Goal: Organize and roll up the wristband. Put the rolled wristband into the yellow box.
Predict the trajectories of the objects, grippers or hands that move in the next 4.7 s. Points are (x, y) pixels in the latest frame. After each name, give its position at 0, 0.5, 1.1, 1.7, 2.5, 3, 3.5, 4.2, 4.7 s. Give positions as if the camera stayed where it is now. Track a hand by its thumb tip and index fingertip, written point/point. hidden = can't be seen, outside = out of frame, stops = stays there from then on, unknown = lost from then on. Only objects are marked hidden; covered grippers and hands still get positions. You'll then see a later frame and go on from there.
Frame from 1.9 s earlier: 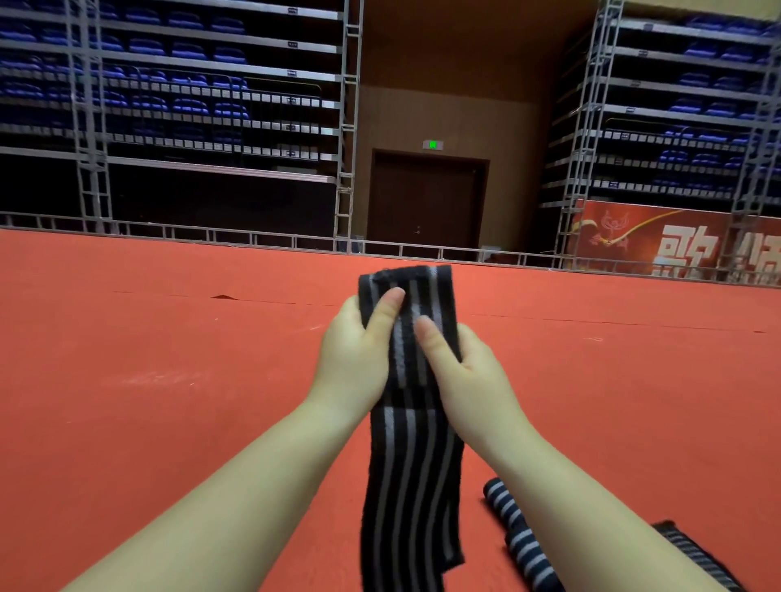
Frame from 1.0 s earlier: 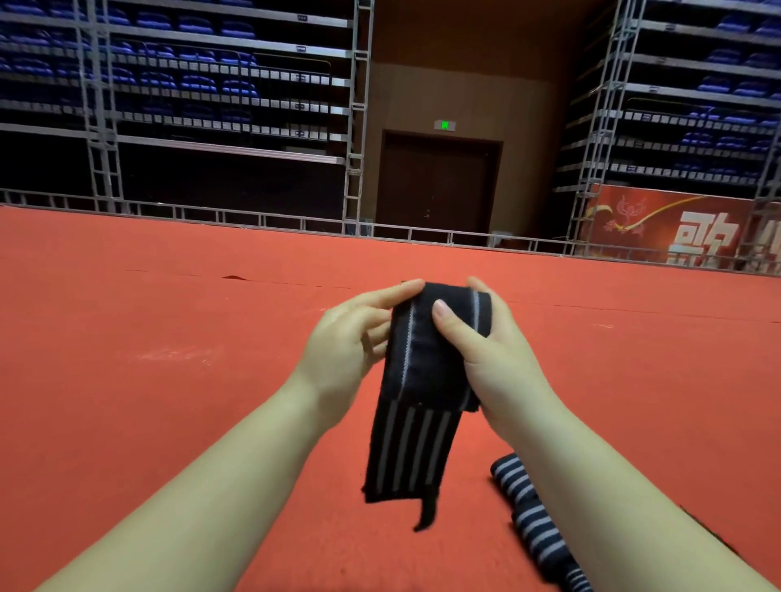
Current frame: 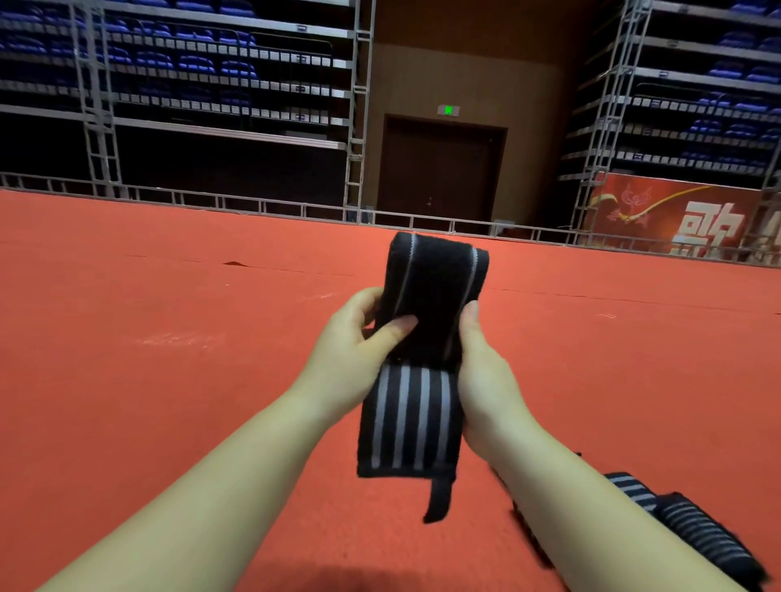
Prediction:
folded black wristband with wide grey stripes: (422, 354) (416, 350) (415, 434) (426, 563) (459, 555) (397, 475) (402, 423) (675, 410) outside
left hand: (411, 316)/(415, 296) (382, 294)/(407, 287) (406, 444)/(406, 414) (423, 563)/(415, 531) (462, 574)/(446, 533) (393, 483)/(388, 455) (390, 422)/(395, 416) (647, 398)/(670, 397) outside
right hand: (461, 299)/(415, 330) (421, 328)/(417, 301) (412, 462)/(423, 419) (419, 587)/(425, 528) (453, 565)/(454, 515) (393, 485)/(395, 456) (403, 422)/(404, 406) (674, 411)/(671, 391) outside

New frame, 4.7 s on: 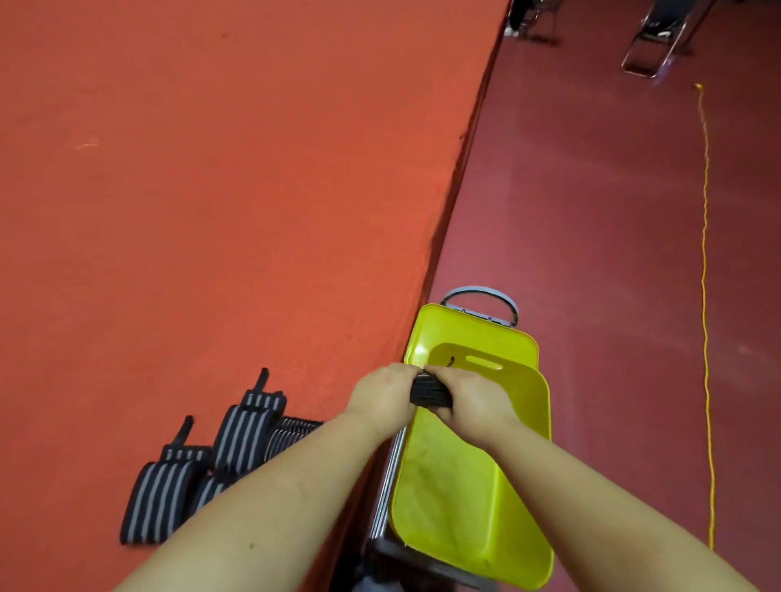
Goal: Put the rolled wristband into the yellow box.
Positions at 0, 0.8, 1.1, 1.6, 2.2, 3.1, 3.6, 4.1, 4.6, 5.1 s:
folded black wristband with wide grey stripes: (428, 391) (470, 389) (462, 396) (464, 394) (451, 390) stops
folded black wristband with wide grey stripes: (162, 494) (162, 494) (162, 494) (162, 494) (162, 494) (162, 494) (159, 496) (160, 424) (362, 329) (465, 380)
left hand: (407, 394)/(421, 372) (453, 376)/(453, 374) (452, 386)/(447, 381) (455, 385)/(447, 377) (445, 342)/(448, 338) (161, 523)/(163, 536) (154, 506)/(147, 511) (138, 448)/(131, 425) (343, 344)/(347, 316) (454, 384)/(449, 363)
right hand: (424, 396)/(418, 360) (467, 399)/(463, 383) (458, 405)/(461, 395) (458, 395)/(461, 388) (450, 355)/(452, 341) (183, 449)/(185, 434) (159, 481)/(166, 457) (187, 413)/(118, 367) (377, 337)/(369, 307) (475, 386)/(468, 363)

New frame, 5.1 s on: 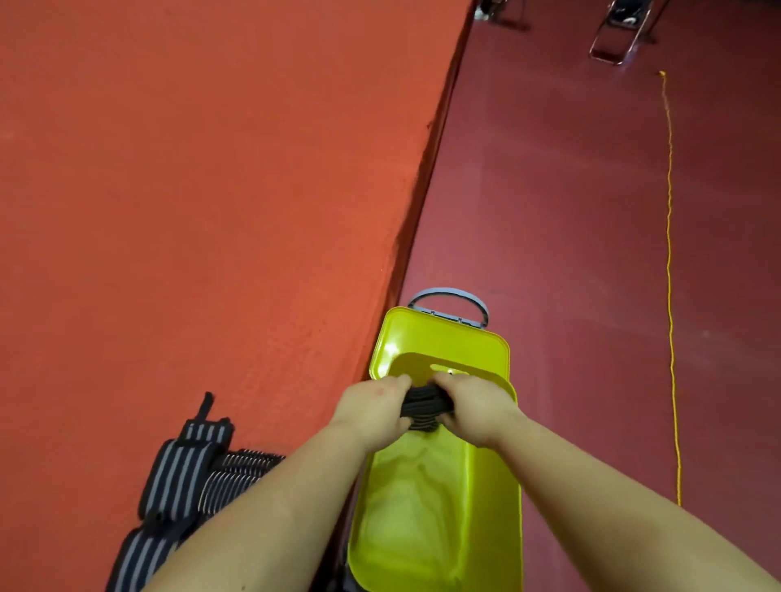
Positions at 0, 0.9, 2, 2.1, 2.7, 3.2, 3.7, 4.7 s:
folded black wristband with wide grey stripes: (425, 405) (425, 426) (416, 430) stops
folded black wristband with wide grey stripes: (144, 557) (144, 557) (144, 557) (144, 557) (144, 557) (139, 584) outside (242, 363)
left hand: (412, 413)/(407, 387) (400, 412)/(404, 402) (411, 381)/(405, 358) (382, 362)/(375, 340) (42, 527)/(5, 554) (130, 587)/outside outside (235, 381)/(240, 344)
right hand: (436, 413)/(429, 385) (431, 435)/(436, 421) (413, 387)/(422, 369) (387, 370)/(398, 344) (99, 493)/(97, 433) (136, 558)/(136, 527) (99, 588)/(105, 522) (237, 384)/(251, 343)

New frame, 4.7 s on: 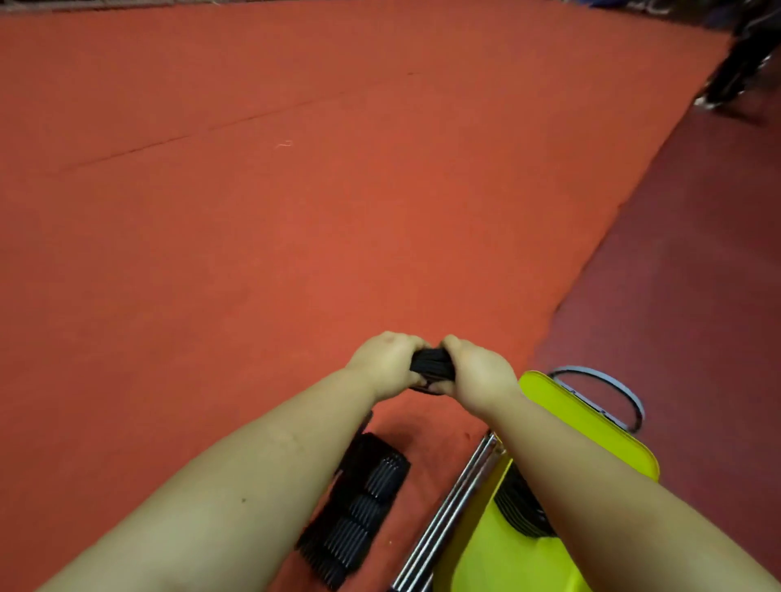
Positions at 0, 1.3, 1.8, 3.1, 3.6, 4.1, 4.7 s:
folded black wristband with wide grey stripes: (431, 366) (535, 537) (532, 534) hidden hidden hidden (524, 534)
folded black wristband with wide grey stripes: (330, 430) (330, 430) (330, 430) (332, 437) (333, 441) (351, 393) (536, 434)
left hand: (424, 378)/(433, 350) (512, 508)/(513, 513) (508, 504)/(509, 506) (296, 437)/(290, 450) (327, 435)/(322, 432) (347, 406)/(348, 379) (529, 447)/(542, 415)
right hand: (424, 382)/(443, 353) (535, 548)/(549, 527) (527, 544)/(548, 520) (334, 408)/(345, 385) (337, 434)/(348, 413) (354, 413)/(353, 381) (540, 453)/(549, 409)

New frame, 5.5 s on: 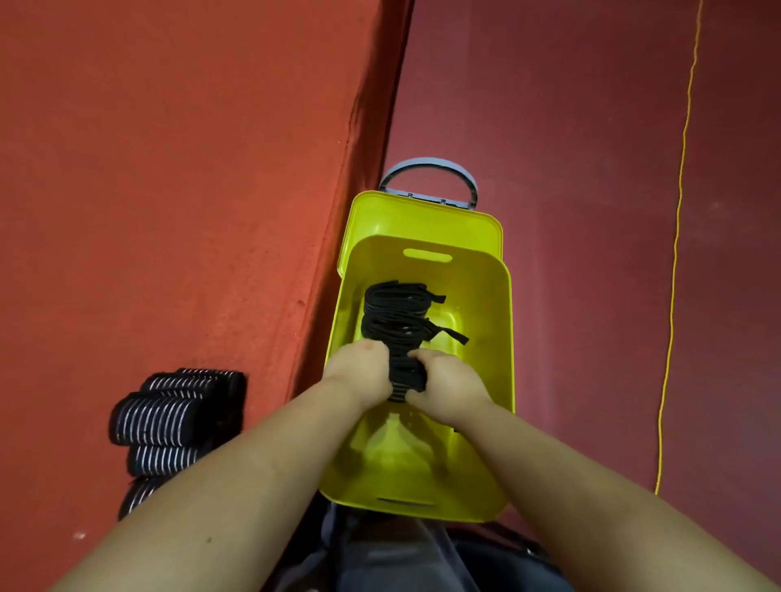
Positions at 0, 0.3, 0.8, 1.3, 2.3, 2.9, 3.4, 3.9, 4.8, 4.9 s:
folded black wristband with wide grey stripes: (406, 376) (406, 400) (396, 394) (399, 396) hidden hidden (385, 401) stops
rolled black wristband with thin stripes: (159, 419) (159, 419) (159, 419) (159, 419) (145, 419) (19, 558) (104, 579) outside outside outside
rolled black wristband with thin stripes: (146, 494) (146, 494) (146, 494) (146, 494) (146, 494) (146, 494) (141, 503) (127, 523) (35, 449) (66, 426)
left hand: (379, 371)/(380, 365) (371, 386)/(373, 383) (358, 383)/(362, 378) (364, 392)/(356, 366) (127, 431)/(134, 433) (27, 531)/(33, 512) (106, 556)/(119, 531) (47, 590)/(101, 529) outside outside/(15, 463)
right hand: (406, 389)/(405, 358) (409, 415)/(406, 378) (402, 402)/(408, 373) (390, 408)/(408, 379) (135, 430)/(153, 387) (87, 500)/(80, 483) (152, 505)/(154, 486) (130, 518)/(126, 500) (56, 480)/(10, 443) (76, 459)/(36, 419)

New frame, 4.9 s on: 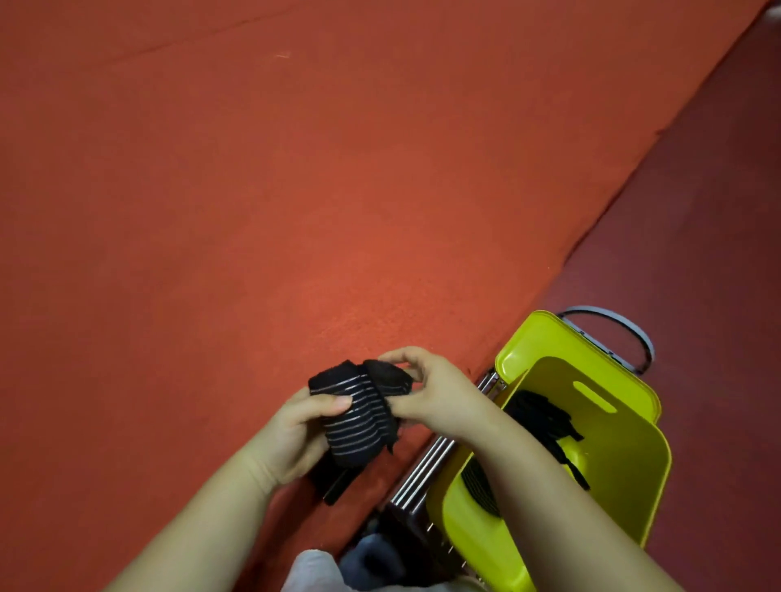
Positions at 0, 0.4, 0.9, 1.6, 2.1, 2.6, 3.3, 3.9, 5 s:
rolled black wristband with thin stripes: (348, 413) (443, 376) (567, 427) (601, 452) (585, 451) (588, 446) (572, 444) (572, 444) hidden
rolled black wristband with thin stripes: (388, 382) (506, 386) (626, 447) (593, 483) (579, 473) (579, 467) (569, 476) (569, 476) hidden
rolled black wristband with thin stripes: (379, 385) (379, 385) (379, 385) (379, 385) (379, 385) (379, 385) (379, 385) (374, 386) (567, 409)
rolled black wristband with thin stripes: (363, 398) (363, 398) (363, 398) (363, 398) (363, 398) (363, 398) (363, 398) (359, 422) (523, 383)
left hand: (355, 423)/(380, 390) (464, 369)/(463, 358) (565, 434)/(580, 416) (614, 456)/(613, 435) (578, 445)/(590, 433) (567, 439)/(591, 426) (352, 350)/(352, 346) (354, 403)/(349, 422) (536, 408)/(541, 375)
right hand: (379, 402)/(377, 369) (489, 389)/(510, 366) (612, 459)/(636, 440) (584, 482)/(601, 480) (571, 474)/(589, 471) (576, 472)/(601, 455) (413, 369)/(416, 356) (359, 390)/(376, 375) (550, 418)/(581, 399)

